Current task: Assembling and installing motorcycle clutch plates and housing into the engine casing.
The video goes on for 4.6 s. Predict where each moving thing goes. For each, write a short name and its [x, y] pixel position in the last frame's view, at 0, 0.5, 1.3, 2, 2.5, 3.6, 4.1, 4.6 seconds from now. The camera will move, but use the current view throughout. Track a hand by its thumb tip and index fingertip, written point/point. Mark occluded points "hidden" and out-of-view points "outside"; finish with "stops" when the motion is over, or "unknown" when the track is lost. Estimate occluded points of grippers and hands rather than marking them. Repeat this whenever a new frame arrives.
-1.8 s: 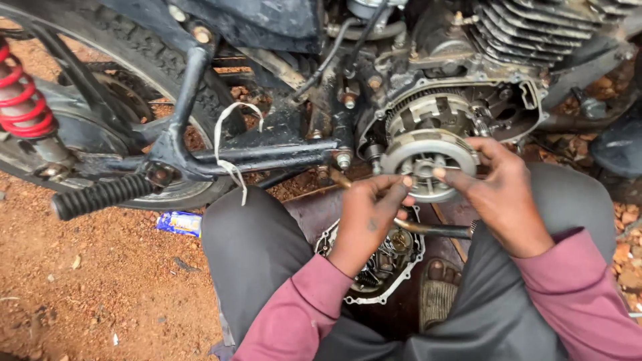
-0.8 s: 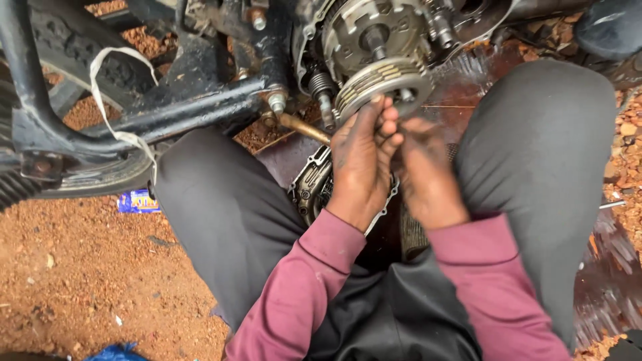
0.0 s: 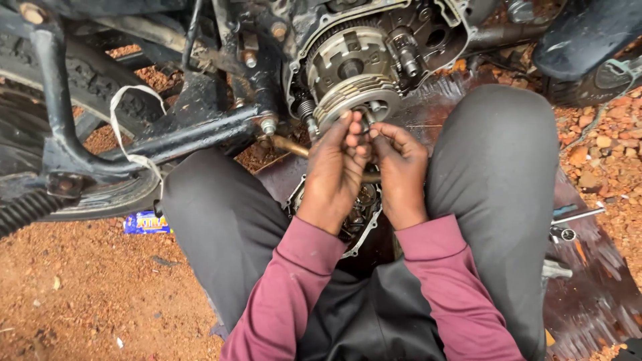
round silver clutch hub with stacked plates: [358, 105] [373, 108] [350, 177] [228, 189] [194, 190] [222, 170] stops
left hand: [345, 115]/[355, 115] [362, 122]/[373, 123] [292, 169]/[281, 167] [171, 196]/[209, 172] [132, 209]/[158, 185] [167, 194]/[185, 176] stops
right hand: [374, 133]/[372, 127] [389, 127]/[384, 126] [367, 186]/[355, 158] [359, 212]/[360, 212] [351, 204]/[347, 197] [329, 203]/[325, 193] [326, 188]/[324, 175] [317, 179]/[314, 154]

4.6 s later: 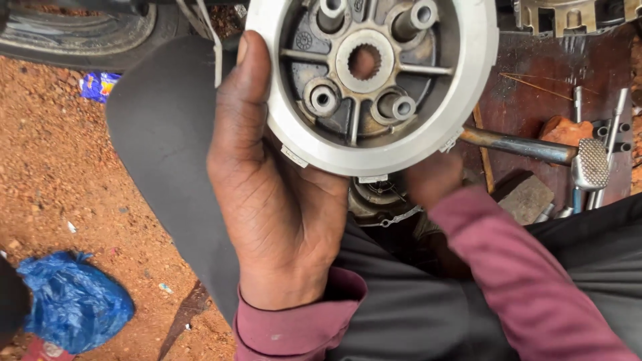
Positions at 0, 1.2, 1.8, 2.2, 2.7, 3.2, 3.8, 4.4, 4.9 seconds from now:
round silver clutch hub with stacked plates: [368, 63] [364, 57] [399, 97] [452, 129] [459, 123] [466, 120] [482, 123] [474, 127] [470, 126]
steel clutch bolt: hidden hidden [498, 201] [466, 187] [464, 171] [491, 180] [518, 171] [498, 179] [504, 184]
left hand: [241, 72]/[278, 46] [247, 52]/[288, 28] [309, 79]/[337, 63] [413, 108]/[411, 100] [436, 105]/[422, 92] [437, 93]/[426, 90] [439, 80]/[442, 89] [446, 84]/[443, 95] [439, 85]/[439, 95]
right hand: [392, 117]/[402, 80] [369, 153]/[377, 137] [524, 224]/[534, 180] [494, 208]/[488, 180] [494, 203]/[491, 173] [486, 199]/[516, 176] [521, 194]/[536, 164] [510, 202]/[517, 168] [506, 201]/[526, 172]

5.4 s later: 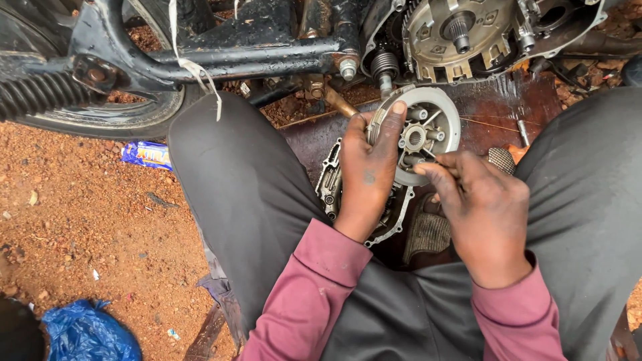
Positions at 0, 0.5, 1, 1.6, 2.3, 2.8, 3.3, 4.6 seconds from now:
round silver clutch hub with stacked plates: [414, 135] [411, 135] [411, 135] [404, 133] [375, 114] [353, 107] [357, 108] [417, 148]
steel clutch bolt: [414, 166] [409, 160] [415, 163] [416, 165] [401, 149] [378, 142] [377, 144] [419, 190]
left hand: [397, 109]/[394, 120] [394, 107]/[390, 117] [400, 110]/[391, 117] [397, 110]/[385, 114] [349, 96]/[345, 105] [328, 90]/[330, 98] [335, 88]/[334, 96] [427, 133]/[402, 131]
right hand: [426, 167]/[441, 163] [430, 167]/[429, 163] [435, 164]/[438, 160] [414, 177]/[419, 158] [399, 179]/[394, 166] [353, 126]/[352, 103] [377, 185]/[370, 155] [449, 162]/[452, 142]

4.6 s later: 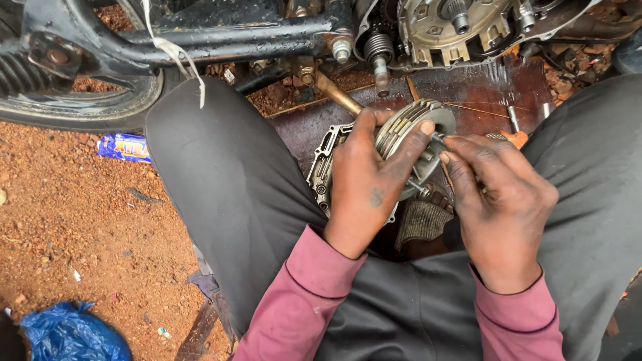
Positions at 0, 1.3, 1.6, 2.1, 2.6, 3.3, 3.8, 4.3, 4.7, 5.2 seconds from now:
round silver clutch hub with stacked plates: [416, 143] [416, 148] [419, 149] [423, 151] [422, 153] [428, 160] [484, 155] [478, 141] [495, 110] [486, 56]
steel clutch bolt: [419, 188] [420, 191] [419, 191] [419, 194] [416, 194] [417, 201] hidden hidden hidden hidden
steel clutch bolt: [439, 139] [445, 145] [446, 147] [451, 152] [446, 154] [445, 156] hidden hidden hidden hidden
left hand: [428, 128]/[400, 125] [428, 128]/[398, 126] [431, 129]/[402, 128] [435, 131]/[408, 130] [436, 135]/[407, 131] [442, 139]/[418, 135] [439, 207]/[441, 203] [470, 192]/[468, 153] [465, 115]/[472, 143] [480, 74]/[461, 119]
right hand: [451, 158]/[455, 136] [445, 157]/[462, 141] [460, 160]/[470, 172] [458, 160]/[468, 157] [442, 161]/[453, 147] [449, 173]/[447, 166] [495, 141]/[489, 166] [514, 131]/[496, 158] [522, 121]/[509, 152] [508, 65]/[518, 114]

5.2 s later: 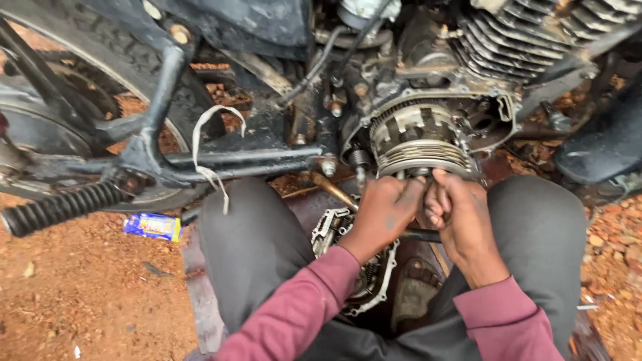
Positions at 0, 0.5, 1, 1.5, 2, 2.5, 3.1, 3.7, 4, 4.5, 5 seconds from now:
round silver clutch hub with stacked plates: [424, 166] [415, 159] [414, 150] [418, 147] [414, 147] stops
left hand: [419, 180]/[414, 209] [410, 169]/[398, 200] [408, 160]/[405, 189] [406, 160]/[403, 184] [403, 155]/[407, 180] [407, 154]/[408, 185] [407, 156]/[409, 182] [408, 157]/[410, 189] [406, 157]/[404, 183] [406, 160]/[413, 190] [413, 158]/[418, 179]
right hand: [440, 173]/[452, 208] [431, 160]/[446, 190] [424, 151]/[435, 178] [417, 146]/[424, 169] [419, 148]/[425, 167] [422, 148]/[434, 173] [430, 151]/[441, 179] [430, 150]/[439, 177] [425, 149]/[434, 175] [427, 149]/[440, 176] [440, 151]/[449, 180]

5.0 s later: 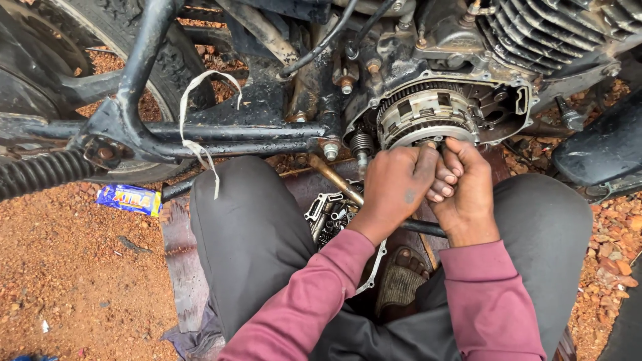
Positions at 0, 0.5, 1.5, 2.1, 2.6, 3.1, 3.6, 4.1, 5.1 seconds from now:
left hand: [432, 146]/[433, 168] [436, 141]/[426, 167] [413, 144]/[412, 179] [418, 146]/[419, 183] [426, 160]/[418, 168] [422, 139]/[406, 115] [420, 144]/[384, 154] [404, 151]/[413, 166] [404, 146]/[405, 172]
right hand: [457, 139]/[465, 171] [457, 140]/[465, 172] [434, 134]/[441, 159] [437, 138]/[447, 161] [437, 134]/[438, 162] [440, 130]/[438, 159] [446, 132]/[449, 160] [439, 150]/[429, 154] [441, 131]/[434, 147]

